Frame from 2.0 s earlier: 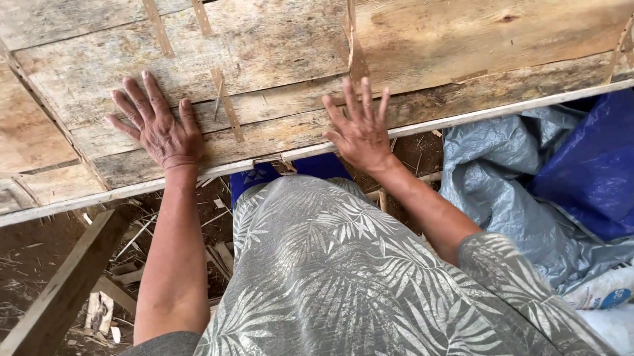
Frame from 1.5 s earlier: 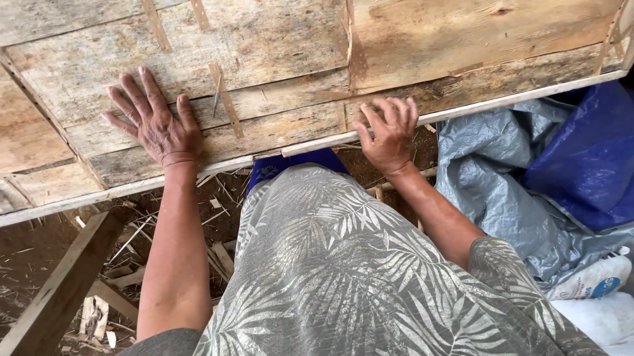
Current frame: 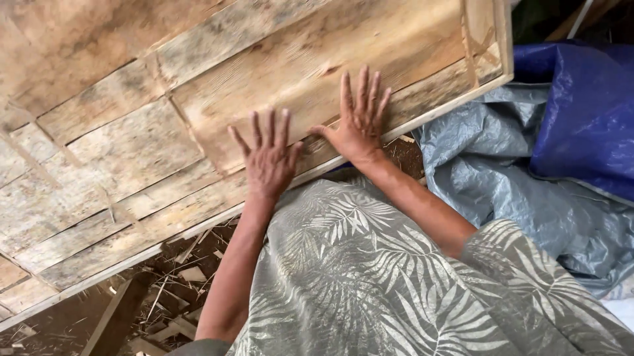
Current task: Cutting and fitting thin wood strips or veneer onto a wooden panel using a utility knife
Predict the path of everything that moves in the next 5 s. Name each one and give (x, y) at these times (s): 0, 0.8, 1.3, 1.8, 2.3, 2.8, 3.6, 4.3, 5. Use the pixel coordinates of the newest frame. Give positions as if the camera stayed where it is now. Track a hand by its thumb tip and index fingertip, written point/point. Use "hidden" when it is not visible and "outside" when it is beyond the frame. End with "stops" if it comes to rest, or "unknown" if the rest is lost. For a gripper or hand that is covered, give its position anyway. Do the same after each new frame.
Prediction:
left hand: (300, 141)/(283, 110) (328, 113)/(317, 80) (306, 43)/(279, 8) (275, 10)/outside (272, 13)/outside (272, 14)/outside outside outside outside
right hand: (307, 129)/(346, 70) (430, 52)/(467, 20) (427, 35)/outside outside outside outside (438, 18)/outside (475, 52)/(493, 23) (469, 75)/(492, 51)

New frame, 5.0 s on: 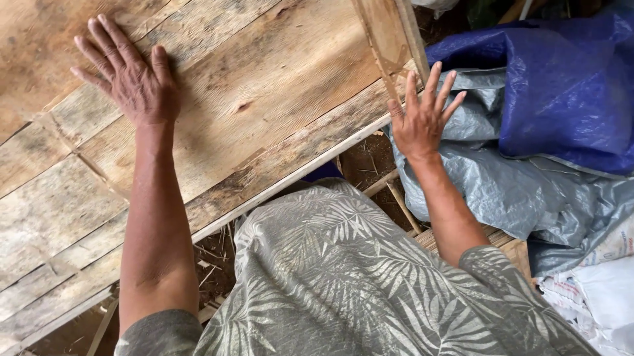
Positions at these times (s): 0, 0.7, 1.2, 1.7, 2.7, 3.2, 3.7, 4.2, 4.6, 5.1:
left hand: (157, 42)/(102, 19) (251, 189)/(239, 173) (150, 234)/(117, 240) (144, 233)/(117, 238) (164, 227)/(136, 240) (176, 222)/(149, 234) (156, 222)/(124, 235) (147, 221)/(110, 231) (162, 306)/(147, 300) outside
right hand: (389, 100)/(413, 71) (324, 144)/(332, 118) (256, 82)/(263, 37) (172, 34)/(164, 4) outside outside outside (171, 173)/(163, 170) (133, 261)/(123, 257) (80, 237)/(71, 236)

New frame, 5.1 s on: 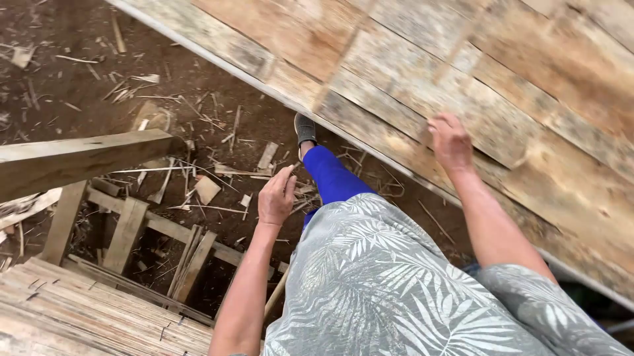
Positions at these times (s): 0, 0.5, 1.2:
left hand: (294, 178)/(292, 166) (230, 126)/(231, 120) (143, 111)/(146, 119)
right hand: (429, 128)/(430, 122) (436, 117)/(432, 113) (308, 163)/(309, 164)

